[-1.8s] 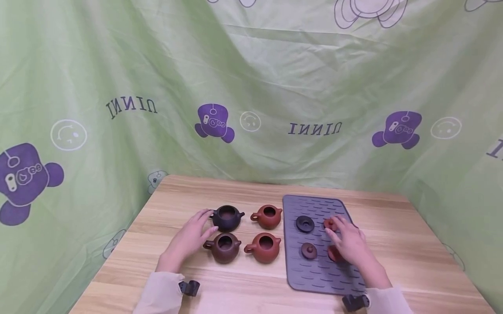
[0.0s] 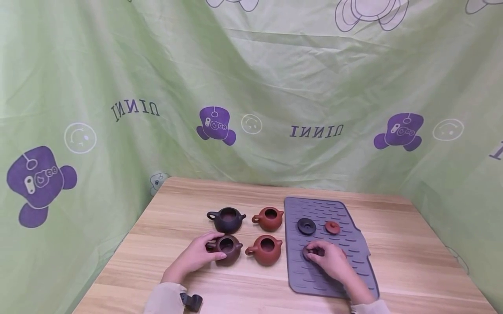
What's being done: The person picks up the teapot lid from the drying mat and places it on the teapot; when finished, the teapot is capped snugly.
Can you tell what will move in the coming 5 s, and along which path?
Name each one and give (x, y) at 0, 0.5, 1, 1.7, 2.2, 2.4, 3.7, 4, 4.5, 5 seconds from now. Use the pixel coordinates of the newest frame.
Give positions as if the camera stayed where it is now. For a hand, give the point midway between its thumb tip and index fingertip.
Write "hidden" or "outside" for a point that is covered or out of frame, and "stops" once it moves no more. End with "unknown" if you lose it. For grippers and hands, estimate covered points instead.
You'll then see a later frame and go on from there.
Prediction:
brown teapot lid: (310, 253) (309, 249) (294, 235) (250, 235) (234, 239) (230, 241) (225, 245) stops
right hand: (309, 255) (309, 249) (292, 236) (248, 236) (232, 240) (228, 241) (223, 244) (224, 244) (224, 243) (249, 232)

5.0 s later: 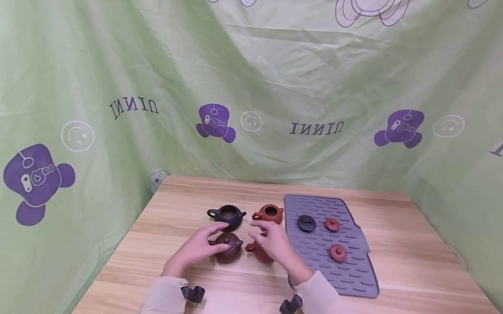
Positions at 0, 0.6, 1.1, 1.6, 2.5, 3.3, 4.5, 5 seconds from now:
larger red teapot lid: (338, 253) (338, 253) (338, 253) (337, 252) (335, 250) (300, 237) (268, 240) (267, 241)
left hand: (228, 236) (252, 236) (259, 240) (265, 242) stops
right hand: (249, 229) (312, 227) (338, 243) (339, 250) (337, 249) (300, 236) (268, 240) (266, 241)

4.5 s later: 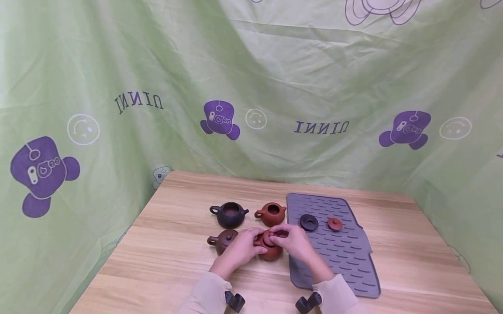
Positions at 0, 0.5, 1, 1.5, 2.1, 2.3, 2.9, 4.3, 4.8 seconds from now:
black teapot lid: (309, 222) (309, 222) (309, 222) (309, 222) (309, 222) (309, 222) (309, 223) (309, 223) (296, 207)
left hand: (267, 242) (267, 242) (267, 242) (267, 242) (259, 235) (249, 227) (223, 211) stops
right hand: (270, 238) (268, 239) (270, 238) (270, 238) (285, 229) (298, 224) (313, 218) (311, 221) (299, 207)

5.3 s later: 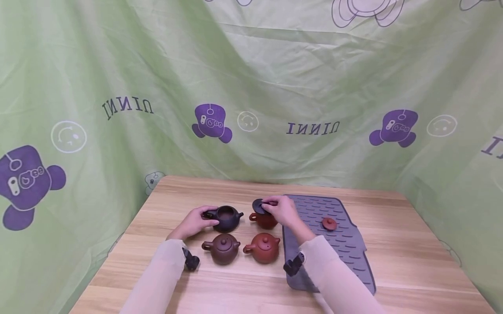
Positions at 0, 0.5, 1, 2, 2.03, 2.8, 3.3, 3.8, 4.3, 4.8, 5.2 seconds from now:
black teapot lid: (261, 206) (237, 207) (226, 211) stops
left hand: (218, 217) (218, 217) (218, 217) (218, 217) (218, 217) (217, 215) (224, 205) (248, 208) (259, 213) (263, 216) (264, 217)
right hand: (262, 205) (238, 205) (227, 209) (225, 212) (224, 212) (231, 207) (268, 200) (312, 206) (330, 215) (332, 220) (332, 224)

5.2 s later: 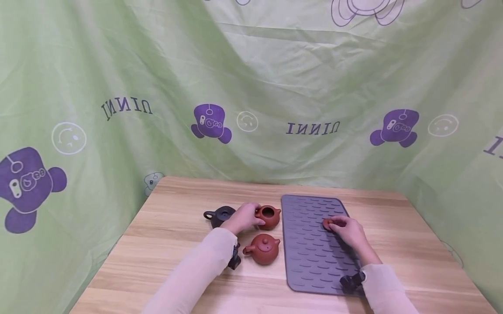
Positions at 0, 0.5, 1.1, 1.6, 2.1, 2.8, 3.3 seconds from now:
small red teapot lid: (329, 224) (329, 224) (325, 218) (305, 210) (281, 207) (268, 211) (267, 212)
right hand: (332, 224) (331, 224) (327, 218) (306, 210) (281, 207) (269, 210) (267, 210)

